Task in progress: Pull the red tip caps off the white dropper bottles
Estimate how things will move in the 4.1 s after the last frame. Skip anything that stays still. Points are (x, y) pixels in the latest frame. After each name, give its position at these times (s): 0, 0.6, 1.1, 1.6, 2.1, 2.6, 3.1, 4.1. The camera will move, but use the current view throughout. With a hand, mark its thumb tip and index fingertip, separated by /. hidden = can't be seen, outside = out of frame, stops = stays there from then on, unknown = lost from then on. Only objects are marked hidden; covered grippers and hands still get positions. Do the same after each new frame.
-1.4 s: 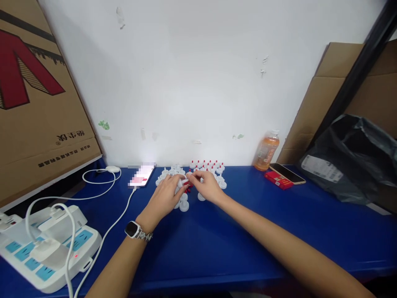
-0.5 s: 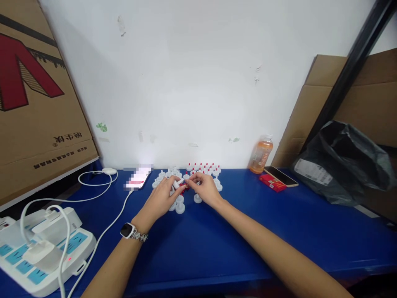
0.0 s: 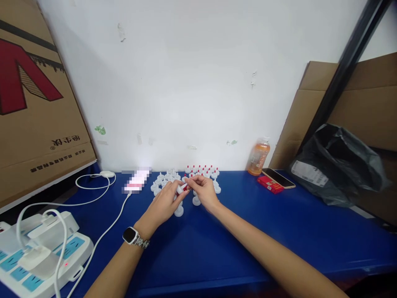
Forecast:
white dropper nozzle: (181, 189) (182, 187) (180, 187) (181, 187) (186, 170) (181, 170) stops
red tip cap: (187, 181) (183, 179) (181, 180) (184, 179) (184, 162) (181, 164) stops
left hand: (188, 191)/(185, 187) (188, 189)/(187, 184) (186, 188)/(186, 182) (187, 189)/(186, 180) (183, 192)/(178, 196) (184, 202)/(178, 205) (177, 188)/(173, 179) (175, 189)/(174, 183)
right hand: (187, 179)/(188, 184) (184, 176)/(190, 184) (183, 178)/(185, 185) (184, 180)/(187, 183) (184, 164)/(182, 164) (180, 168)/(180, 167) (178, 175)/(180, 176) (183, 198)/(184, 198)

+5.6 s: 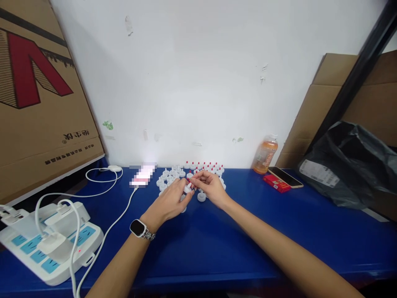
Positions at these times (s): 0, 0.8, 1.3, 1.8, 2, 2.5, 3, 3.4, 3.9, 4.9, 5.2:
white dropper nozzle: (187, 189) (194, 166) (183, 166) (180, 165) (182, 166) (187, 168) (187, 168) (187, 168) (187, 168) hidden hidden
red tip cap: (190, 180) (193, 159) (183, 160) (179, 159) (181, 159) (187, 162) (187, 162) (187, 162) (187, 162) hidden hidden
white dropper nozzle: hidden hidden hidden hidden hidden (178, 183) (183, 183) (186, 186) (187, 185) (184, 168) (184, 168)
red tip cap: hidden hidden hidden hidden hidden (190, 190) (191, 170) (190, 176) (188, 177) (183, 161) (183, 161)
left hand: (192, 191)/(188, 193) (182, 183)/(180, 182) (179, 182)/(179, 187) (177, 181)/(177, 183) (179, 180)/(176, 170) (182, 185)/(182, 183) (186, 187)/(185, 187) (188, 189)/(187, 189) (190, 187)/(191, 183) (188, 199)/(183, 201) (185, 196)/(181, 199)
right hand: (192, 180)/(193, 181) (192, 162)/(193, 163) (183, 163)/(185, 161) (181, 157)/(182, 156) (180, 162)/(181, 164) (191, 193)/(192, 193) (192, 174)/(191, 174) (189, 175)/(191, 175) (190, 175)/(193, 181) (185, 166)/(183, 166) (183, 167)/(182, 167)

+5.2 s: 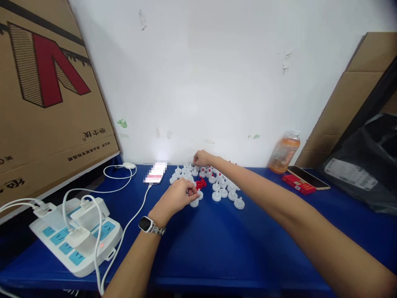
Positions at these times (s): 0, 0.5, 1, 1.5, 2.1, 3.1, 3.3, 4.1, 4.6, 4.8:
white dropper nozzle: hidden (190, 183) (192, 177) (190, 178) (198, 180) (200, 176) (200, 170) (205, 174) (196, 167) (191, 167)
red tip cap: hidden hidden hidden (199, 174) (202, 173) (204, 172) (206, 168) (204, 166) (196, 160) (191, 161)
left hand: (201, 195)/(196, 197) (196, 181)/(193, 183) (197, 179)/(196, 177) (194, 180)/(193, 179) (202, 182)/(201, 184) (203, 183)/(200, 166) (203, 181)/(199, 163) (200, 184)/(197, 188) (194, 185)/(193, 186) (191, 182)/(191, 185)
right hand: (195, 165)/(195, 164) (197, 165)/(197, 167) (203, 170)/(203, 173) (201, 175)/(202, 174) (203, 172)/(204, 174) (204, 171)/(207, 178) (201, 170)/(206, 172) (206, 171)/(204, 172) (195, 162)/(195, 161) (190, 163)/(191, 163)

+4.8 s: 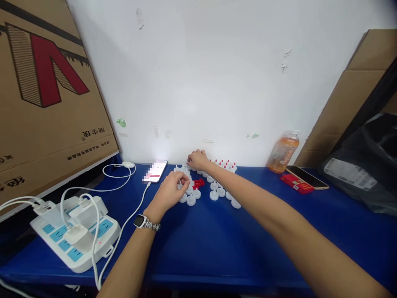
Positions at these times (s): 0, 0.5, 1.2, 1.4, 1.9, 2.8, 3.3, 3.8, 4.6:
white dropper nozzle: hidden (190, 179) (191, 179) (192, 180) (194, 181) (194, 172) (188, 161) hidden hidden
red tip cap: hidden hidden (202, 179) (201, 168) (197, 175) (194, 166) (187, 154) hidden hidden
left hand: (189, 181)/(189, 184) (194, 180)/(195, 173) (195, 179)/(195, 180) (199, 182)/(196, 182) (199, 184)/(199, 176) (199, 189)/(194, 190) (192, 186)/(188, 189) (189, 178)/(185, 169) (202, 186)/(200, 182)
right hand: (188, 162)/(189, 162) (196, 170)/(196, 175) (203, 179)/(203, 181) (201, 170)/(202, 169) (198, 174)/(199, 177) (195, 168)/(194, 169) (188, 159)/(188, 158) (188, 161)/(189, 164) (208, 183)/(209, 186)

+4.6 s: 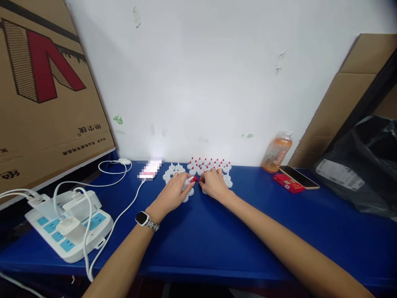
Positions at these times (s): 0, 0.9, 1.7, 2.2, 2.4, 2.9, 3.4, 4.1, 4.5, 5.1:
white dropper nozzle: (189, 181) (193, 181) (201, 172) (200, 170) (200, 172) hidden hidden hidden hidden hidden
red tip cap: (199, 180) (195, 176) (201, 166) (199, 163) (199, 164) hidden hidden hidden hidden hidden
white dropper nozzle: hidden hidden hidden hidden hidden (178, 180) (180, 179) (179, 180) (180, 179) (187, 179)
left hand: (194, 183)/(193, 180) (196, 185)/(196, 180) (186, 173)/(186, 172) (188, 177)/(189, 180) (187, 180)/(185, 183) (182, 180)/(180, 182) (187, 181)/(186, 180) (186, 180)/(184, 182) (187, 180)/(184, 181) (191, 183)/(191, 177)
right hand: (201, 181)/(202, 184) (196, 174)/(199, 180) (202, 167)/(203, 167) (202, 168)/(199, 168) (201, 168)/(199, 168) (188, 186)/(189, 188) (194, 181)/(194, 183) (193, 183)/(195, 183) (194, 181)/(196, 183) (194, 178)/(195, 176)

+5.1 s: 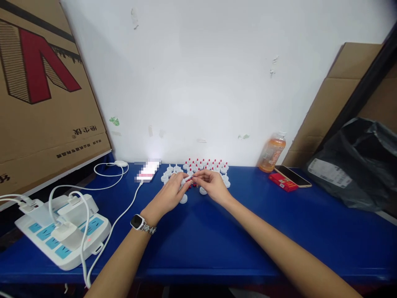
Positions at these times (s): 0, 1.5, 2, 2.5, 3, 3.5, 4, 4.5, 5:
white dropper nozzle: (186, 180) (198, 174) hidden hidden hidden hidden hidden hidden hidden
red tip cap: (193, 176) (198, 167) hidden hidden hidden hidden hidden hidden hidden
white dropper nozzle: (183, 199) (183, 199) (183, 198) (188, 187) (187, 187) (185, 186) (188, 189) (191, 189) (190, 180)
left hand: (191, 184)/(190, 178) (187, 184)/(183, 186) (188, 198)/(186, 195) (190, 183)/(188, 186) (195, 189)/(196, 182) (193, 188)/(193, 185) (192, 195)/(189, 167) (196, 194)/(190, 166) (198, 183)/(194, 180)
right hand: (193, 179)/(194, 177) (200, 171)/(199, 173) (197, 176)/(195, 173) (197, 185)/(197, 184) (196, 184)/(199, 186) (197, 185)/(196, 182) (191, 177)/(193, 177) (190, 182)/(192, 186) (197, 173)/(200, 177)

